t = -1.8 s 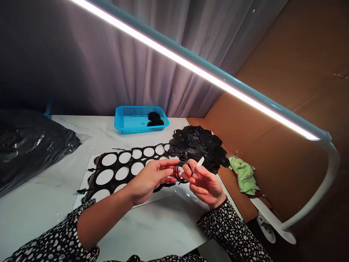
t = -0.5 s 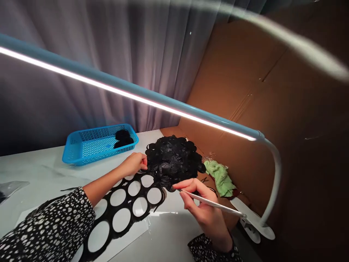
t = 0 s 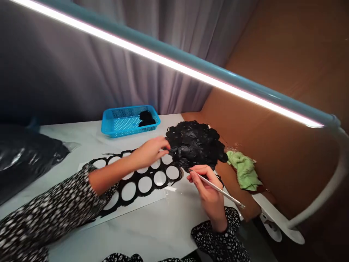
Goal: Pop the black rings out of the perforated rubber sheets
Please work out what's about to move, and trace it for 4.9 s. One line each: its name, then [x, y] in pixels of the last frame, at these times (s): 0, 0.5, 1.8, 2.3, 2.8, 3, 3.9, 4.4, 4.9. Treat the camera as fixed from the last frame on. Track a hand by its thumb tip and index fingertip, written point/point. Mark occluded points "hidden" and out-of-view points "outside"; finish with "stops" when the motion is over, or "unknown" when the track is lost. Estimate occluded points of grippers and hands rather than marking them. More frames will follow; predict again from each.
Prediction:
slim metal tweezers: [217, 189] [174, 187] [191, 153] [168, 169] [165, 173] [165, 179] [175, 146] [185, 140] [204, 140]
perforated black rubber sheet: [136, 178] [124, 183] [124, 180] [118, 184] [119, 182] [119, 182] [119, 179] [128, 179] [126, 177]
bunch of thin black rings: hidden hidden hidden hidden hidden hidden hidden [173, 145] [191, 141]
left hand: [169, 152]/[170, 152] [152, 204]/[157, 189] [150, 205]/[155, 191] [156, 197]/[157, 179] [155, 197]/[157, 180] [154, 197]/[157, 180] [149, 180]/[155, 170] [158, 186]/[164, 167] [154, 183]/[159, 165]
right hand: [192, 172]/[190, 174] [159, 189]/[161, 192] [186, 154]/[184, 154] [154, 171]/[156, 174] [155, 174]/[153, 175] [155, 175]/[151, 174] [160, 152]/[165, 153] [173, 141]/[177, 142] [189, 136]/[194, 138]

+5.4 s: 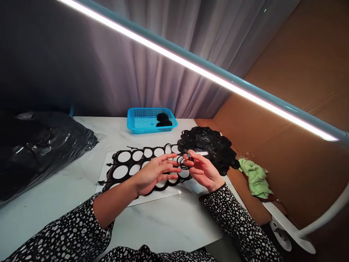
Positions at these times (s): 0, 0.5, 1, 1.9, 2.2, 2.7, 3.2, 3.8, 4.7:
slim metal tweezers: [198, 154] [199, 158] [191, 144] [170, 149] [169, 152] [179, 138] [194, 153] [194, 163] [199, 157]
bunch of thin black rings: [184, 161] [184, 166] hidden hidden hidden [173, 138] [175, 162] [178, 174] hidden
left hand: [175, 163]/[179, 156] [174, 165]/[177, 155] [192, 190]/[192, 175] [157, 171]/[160, 165] [156, 170]/[161, 164] [156, 171]/[161, 164] [165, 162]/[168, 156] [166, 167]/[170, 168] [163, 190]/[163, 175]
right hand: [190, 154]/[193, 156] [195, 160]/[197, 162] [180, 145]/[183, 147] [160, 156]/[161, 157] [160, 157]/[159, 158] [180, 137]/[177, 138] [180, 155]/[183, 158] [181, 166]/[185, 166] [183, 158]/[187, 162]

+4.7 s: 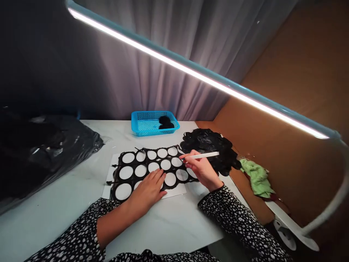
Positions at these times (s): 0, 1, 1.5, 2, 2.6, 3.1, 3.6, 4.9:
slim metal tweezers: [201, 156] [170, 180] [201, 157] [183, 187] [196, 161] [188, 166] [168, 190] [166, 173]
bunch of thin black rings: hidden [171, 163] [172, 170] [174, 178] [185, 161] [169, 169] [157, 187] [153, 171]
left hand: [167, 189]/[166, 175] [165, 193]/[167, 178] [163, 196]/[167, 183] [162, 204]/[168, 190] [161, 204]/[167, 190] [149, 213]/[154, 196] [148, 213]/[153, 196] [151, 197]/[152, 182]
right hand: [186, 158]/[190, 161] [167, 170]/[163, 168] [188, 159]/[188, 162] [170, 187]/[170, 189] [191, 159]/[189, 160] [174, 164]/[178, 166] [154, 194]/[159, 199] [154, 176]/[158, 180]

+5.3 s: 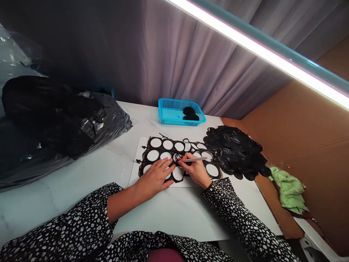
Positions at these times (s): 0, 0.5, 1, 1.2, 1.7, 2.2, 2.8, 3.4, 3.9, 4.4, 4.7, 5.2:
slim metal tweezers: [193, 159] [192, 163] [192, 164] [184, 179] [191, 161] [199, 163] [202, 161] [203, 162] [228, 149] [192, 149] [190, 149] [194, 145]
bunch of thin black rings: [178, 157] [178, 158] [178, 158] [179, 157] [178, 159] [183, 157] [185, 155] [186, 155] [209, 145] [178, 146] [178, 146] [185, 140]
left hand: [174, 180]/[176, 167] [173, 181]/[175, 167] [173, 180]/[176, 167] [172, 180]/[175, 167] [171, 180]/[176, 168] [175, 178]/[178, 163] [175, 183]/[178, 166] [174, 181]/[178, 166] [178, 170]/[178, 154] [175, 169]/[175, 155] stops
right hand: [179, 161]/[183, 165] [179, 163]/[181, 166] [178, 162]/[180, 166] [178, 165]/[177, 168] [178, 161]/[183, 166] [184, 161]/[187, 165] [185, 160]/[188, 164] [186, 160]/[188, 164] [207, 141]/[209, 145] [179, 151]/[182, 153] [179, 151]/[181, 153] [191, 140]/[190, 142]

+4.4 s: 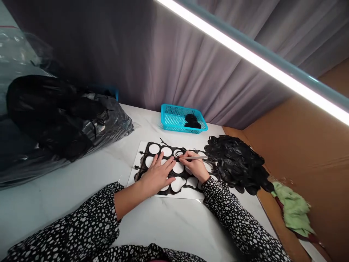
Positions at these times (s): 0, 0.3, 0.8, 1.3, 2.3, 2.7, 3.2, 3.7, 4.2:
slim metal tweezers: [194, 158] [192, 157] [196, 153] [198, 152] [200, 145] [178, 151] [168, 168] [182, 135] [170, 143]
bunch of thin black rings: [179, 154] [179, 154] [187, 148] [179, 160] [186, 148] [177, 149] [168, 149] [170, 142] [160, 146]
left hand: [175, 178]/[176, 163] [175, 178]/[176, 163] [174, 178]/[177, 163] [174, 158]/[177, 148] [163, 171]/[164, 163] [161, 176]/[162, 161] [161, 176]/[163, 162] [161, 177]/[162, 163] [154, 176]/[152, 162]
right hand: [180, 159]/[183, 161] [180, 158]/[182, 161] [193, 148]/[191, 149] [184, 154]/[188, 157] [182, 146]/[186, 148] [165, 156]/[167, 158] [166, 158]/[165, 160] [176, 136]/[178, 139] [159, 148]/[163, 151]

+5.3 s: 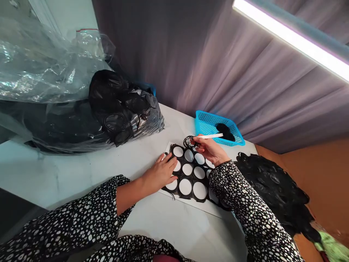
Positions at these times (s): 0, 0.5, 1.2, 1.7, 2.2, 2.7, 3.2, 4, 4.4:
slim metal tweezers: [210, 137] [199, 151] [191, 152] [189, 156] [232, 144] [190, 169] [191, 173] [231, 151] [207, 174]
bunch of thin black rings: [190, 143] [183, 159] [180, 152] [181, 150] [178, 157] [175, 166] [175, 166] [219, 146] [189, 168]
left hand: [178, 175]/[179, 164] [179, 161]/[179, 153] [174, 172]/[177, 166] [175, 172]/[177, 166] [173, 168]/[176, 164] [171, 192]/[175, 183] [170, 193]/[175, 183] [169, 190]/[175, 183] [181, 192]/[185, 177]
right hand: [193, 138]/[197, 139] [187, 157]/[191, 157] [178, 155]/[180, 156] [176, 157]/[177, 160] [216, 143]/[217, 146] [175, 172]/[180, 175] [175, 172]/[178, 176] [219, 146]/[219, 150] [190, 172]/[193, 177]

